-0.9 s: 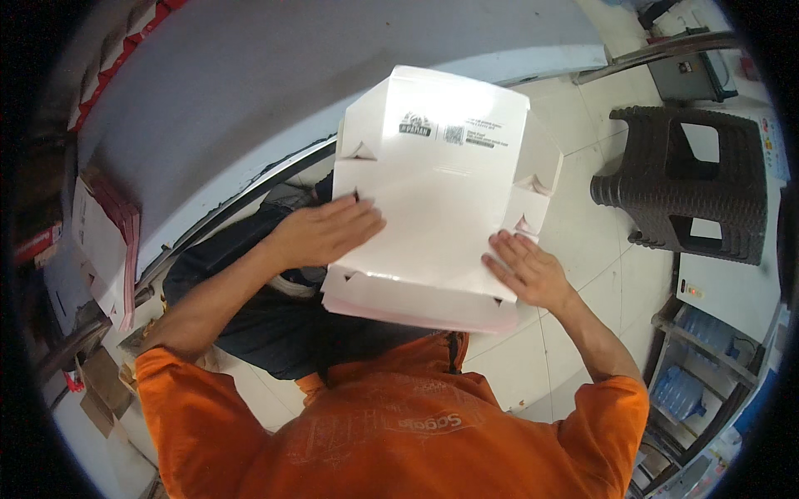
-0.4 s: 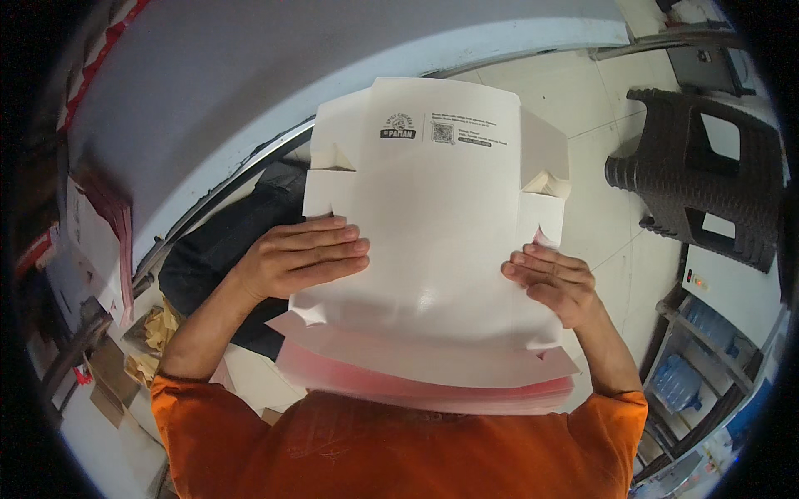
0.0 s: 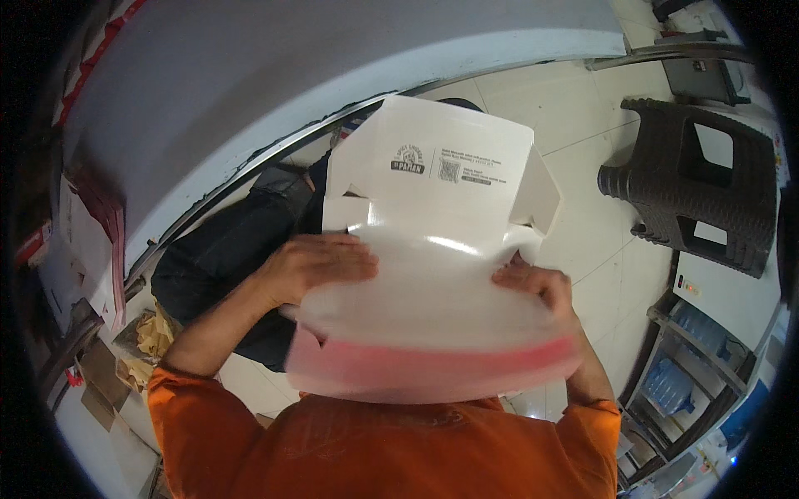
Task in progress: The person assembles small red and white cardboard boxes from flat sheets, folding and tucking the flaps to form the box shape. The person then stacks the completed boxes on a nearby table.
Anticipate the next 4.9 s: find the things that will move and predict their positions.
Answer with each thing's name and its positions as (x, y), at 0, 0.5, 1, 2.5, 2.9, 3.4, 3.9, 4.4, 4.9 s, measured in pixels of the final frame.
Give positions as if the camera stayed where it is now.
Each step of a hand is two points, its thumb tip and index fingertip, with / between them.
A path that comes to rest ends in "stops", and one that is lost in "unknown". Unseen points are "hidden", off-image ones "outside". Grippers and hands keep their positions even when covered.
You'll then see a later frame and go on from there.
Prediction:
bunch of flat red and white cardboard box sheets: (437, 249) (453, 190) (444, 161) (455, 288) (427, 282) (433, 287) (444, 226) (439, 239) (379, 188)
left hand: (352, 280)/(368, 263) (396, 237)/(384, 214) (404, 222)/(353, 190) (342, 175)/(330, 154) (327, 160)/(328, 144) (389, 209)/(383, 185) (412, 167)/(391, 145) (374, 254)/(364, 233) (385, 222)/(347, 207)
right hand: (507, 288)/(513, 271) (464, 190)/(493, 131) (411, 141)/(422, 87) (382, 285)/(402, 232) (377, 316)/(382, 260) (500, 252)/(515, 209) (501, 176)/(543, 165) (531, 262)/(505, 237) (422, 276)/(459, 207)

